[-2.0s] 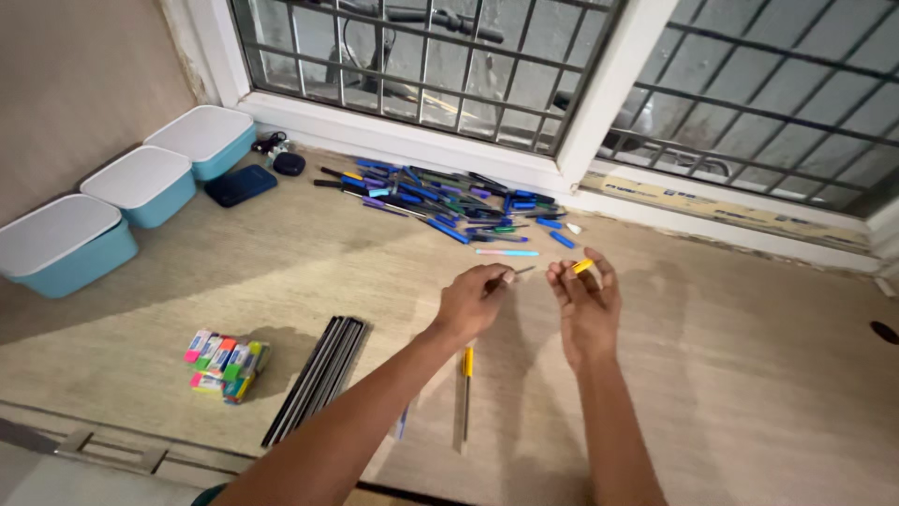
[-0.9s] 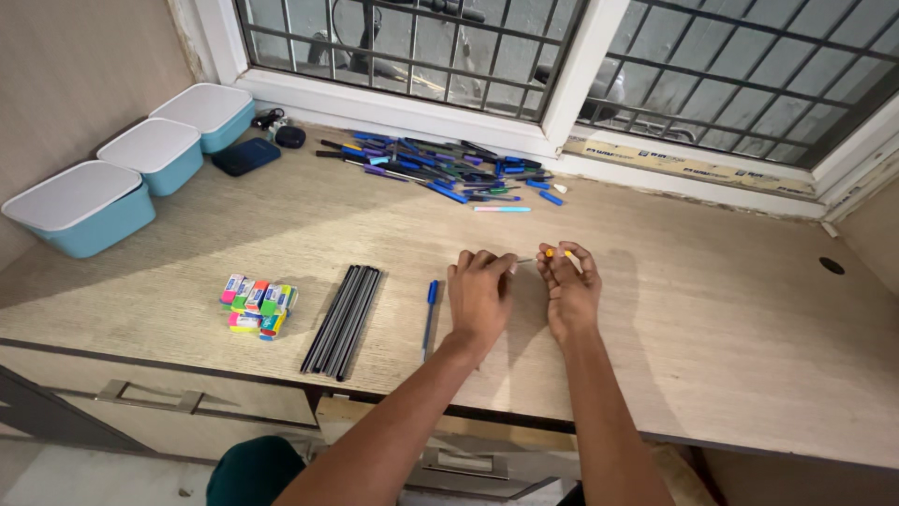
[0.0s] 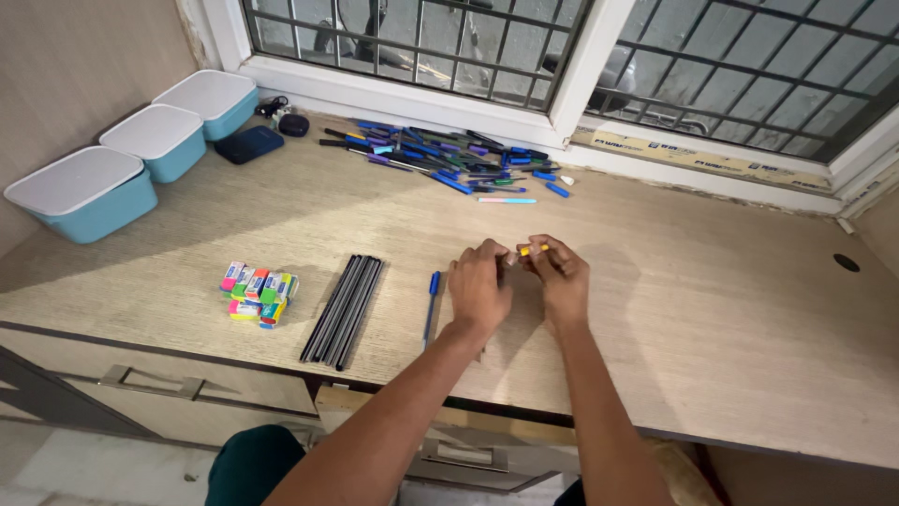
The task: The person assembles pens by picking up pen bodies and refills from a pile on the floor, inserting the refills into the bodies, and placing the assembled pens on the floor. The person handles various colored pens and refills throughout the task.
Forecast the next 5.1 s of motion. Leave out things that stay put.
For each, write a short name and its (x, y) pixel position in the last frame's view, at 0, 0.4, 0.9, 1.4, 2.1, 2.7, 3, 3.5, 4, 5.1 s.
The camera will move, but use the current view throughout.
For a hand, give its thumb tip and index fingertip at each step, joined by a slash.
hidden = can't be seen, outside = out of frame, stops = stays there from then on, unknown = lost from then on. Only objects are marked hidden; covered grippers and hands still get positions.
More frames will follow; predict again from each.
yellow pen cap: (532, 249) (566, 250) (509, 275) (498, 286) stops
yellow pen body: (507, 257) (528, 255) (507, 313) (493, 322) (495, 327) stops
left hand: (499, 275)/(502, 255) (499, 264)/(507, 249) (480, 266)/(484, 253) (483, 291)/(489, 266) (483, 291)/(492, 274) (483, 290)/(493, 274) (475, 281)/(487, 266) (479, 260)/(489, 244) (439, 193)/(445, 186) (439, 164)/(438, 162)
right hand: (534, 248)/(531, 240) (569, 245)/(577, 232) (516, 289)/(507, 273) (516, 296)/(508, 280) (515, 299)/(501, 282) (513, 296)/(502, 285) (516, 283)/(513, 277) (513, 270)/(506, 266) (513, 236)/(514, 227) (511, 185)/(507, 177)

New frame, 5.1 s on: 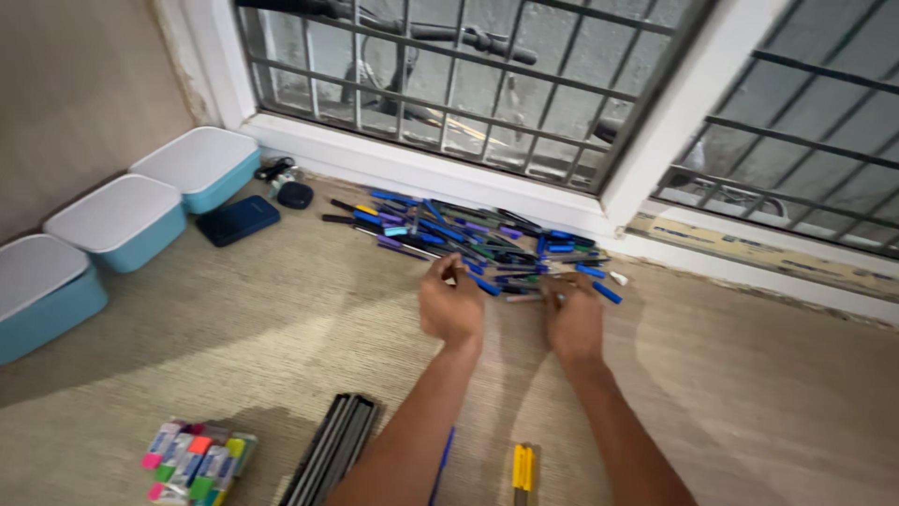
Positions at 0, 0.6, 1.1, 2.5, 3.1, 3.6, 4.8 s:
purple pen body: hidden hidden (481, 225) (402, 225) (354, 232) (351, 239) (465, 234)
purple pen cap: (389, 245) (389, 245) (389, 245) hidden hidden hidden (496, 236)
left hand: (459, 262)/(458, 258) (435, 254)/(429, 241) (452, 250)/(455, 243) (402, 235)/(395, 224) (359, 248)/(361, 237) (372, 258)/(357, 246) (464, 244)/(469, 223)
right hand: (549, 290)/(543, 278) (479, 257)/(478, 248) (502, 254)/(503, 250) (540, 298)/(539, 286) (451, 238)/(439, 231) (383, 247)/(387, 244) (503, 234)/(499, 223)

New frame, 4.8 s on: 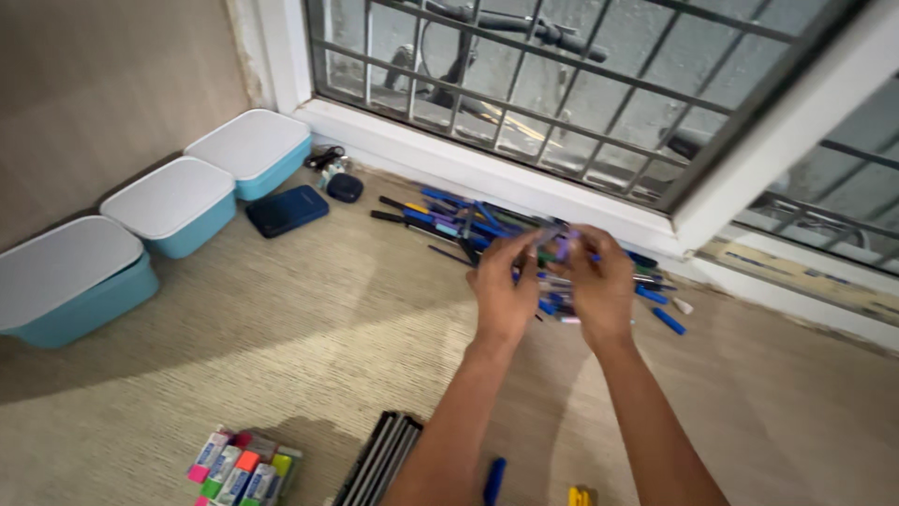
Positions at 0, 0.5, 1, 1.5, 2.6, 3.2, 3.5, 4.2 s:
purple pen body: (535, 242) (590, 303) (596, 306) (582, 308) (644, 448) outside outside outside
purple pen cap: (565, 246) (634, 314) (634, 310) (615, 310) (656, 386) outside outside outside
left hand: (533, 253)/(541, 231) (600, 309)/(599, 297) (599, 312)/(601, 300) (591, 312)/(596, 292) (623, 407)/(625, 378) outside outside (614, 360)/(608, 358)
right hand: (573, 244)/(570, 232) (642, 317)/(651, 305) (637, 313)/(642, 300) (616, 314)/(620, 300) (662, 386)/(654, 376) outside/(659, 495) outside/(666, 502) (694, 468)/(689, 460)

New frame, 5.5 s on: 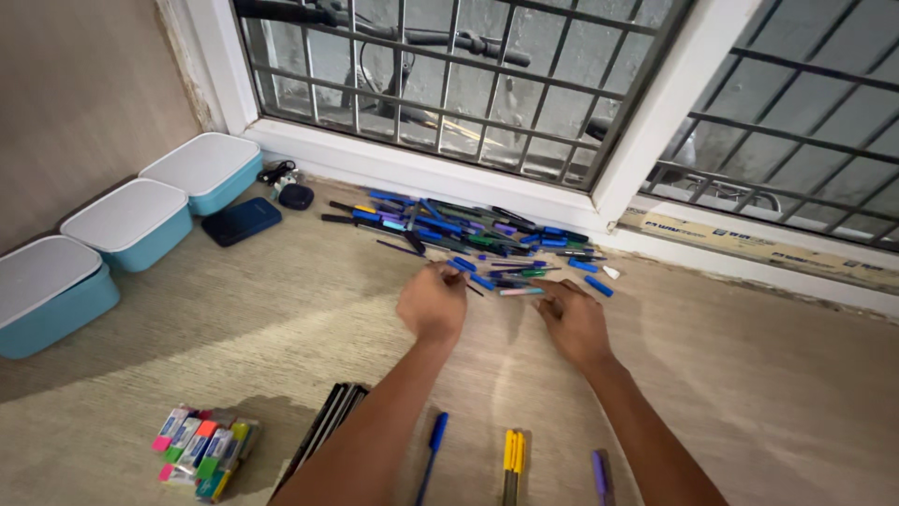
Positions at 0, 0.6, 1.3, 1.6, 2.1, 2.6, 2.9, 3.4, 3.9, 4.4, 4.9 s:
green pen body: hidden hidden hidden (484, 255) (442, 230) (455, 231) (496, 254) (515, 276) (572, 281) (726, 500) outside
green pen cap: hidden hidden hidden hidden hidden (495, 232) (537, 246) (542, 269) (607, 256) (689, 408) (678, 484)
left hand: (465, 274)/(455, 276) (464, 266)/(455, 269) (468, 247)/(461, 248) (474, 239)/(479, 262) (445, 240)/(461, 241) (462, 244)/(466, 238) (497, 268)/(505, 253) (515, 285)/(525, 269) (587, 278)/(591, 270) (684, 417)/(675, 410) (664, 499)/(656, 476)
right hand: (538, 306)/(533, 280) (507, 266)/(508, 260) (531, 239)/(527, 230) (495, 266)/(501, 260) (492, 249)/(481, 232) (498, 232)/(494, 221) (546, 246)/(537, 242) (543, 272)/(542, 261) (598, 259)/(604, 239) (699, 394)/(682, 384) (698, 473)/(673, 461)

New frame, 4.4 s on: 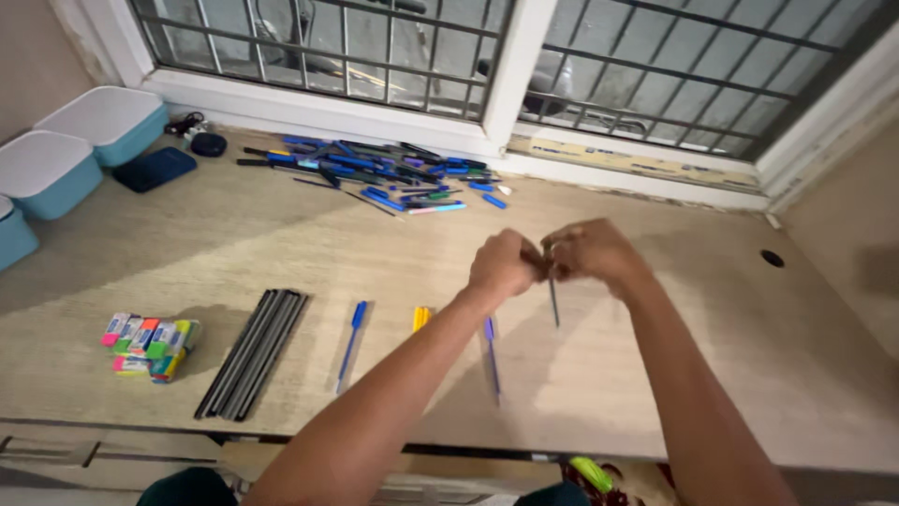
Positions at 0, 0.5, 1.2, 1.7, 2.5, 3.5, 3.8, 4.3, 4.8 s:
green pen body: (553, 299) (565, 376) (579, 382) (567, 379) (567, 379) hidden hidden hidden hidden
green pen cap: (548, 263) (550, 325) stops
left hand: (545, 270)/(540, 268) (541, 339)/(537, 325) (492, 325)/(487, 310) (496, 284)/(486, 272) (373, 210)/(376, 209) (372, 200)/(378, 195) (379, 202)/(379, 195) (381, 206)/(387, 190) (379, 204)/(384, 190)
right hand: (555, 252)/(546, 250) (566, 318)/(549, 314) (553, 339)/(561, 324) (546, 301)/(562, 288) (467, 237)/(473, 232) (453, 204)/(451, 197) (441, 201)/(445, 194) (434, 198)/(434, 188) (413, 194)/(414, 187)

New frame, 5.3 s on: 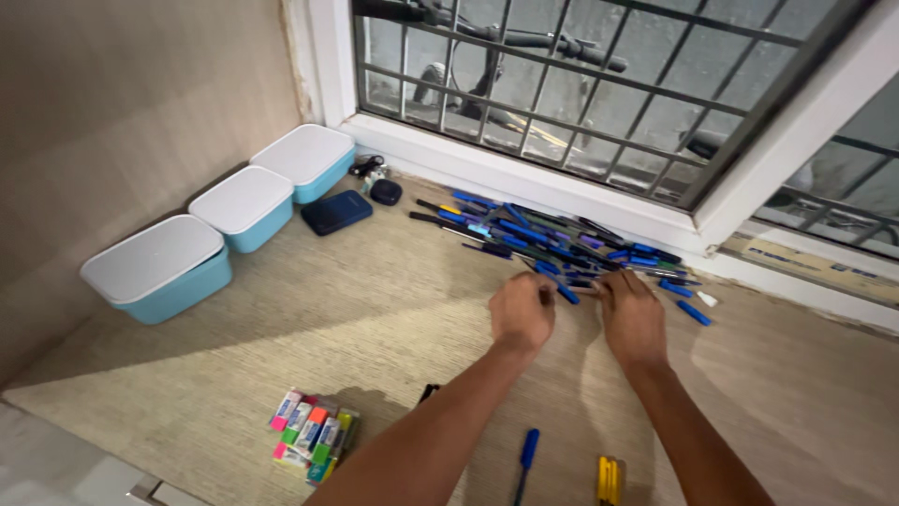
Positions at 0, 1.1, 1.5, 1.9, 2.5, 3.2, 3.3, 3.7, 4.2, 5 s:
left hand: (543, 298)/(552, 289) (550, 295)/(558, 282) (552, 291)/(560, 284) (542, 289)/(555, 283) (546, 289)/(553, 285) (551, 294)/(554, 283) (558, 297)/(554, 289) (554, 286)/(552, 286) (563, 292)/(562, 288) (536, 314)/(541, 273)
right hand: (599, 286)/(603, 283) (610, 289)/(608, 281) (607, 291)/(605, 278) (608, 293)/(596, 278) (601, 298)/(592, 289) (599, 293)/(597, 284) (606, 287)/(603, 280) (630, 276)/(630, 266) (622, 294)/(622, 268) (586, 333)/(579, 320)

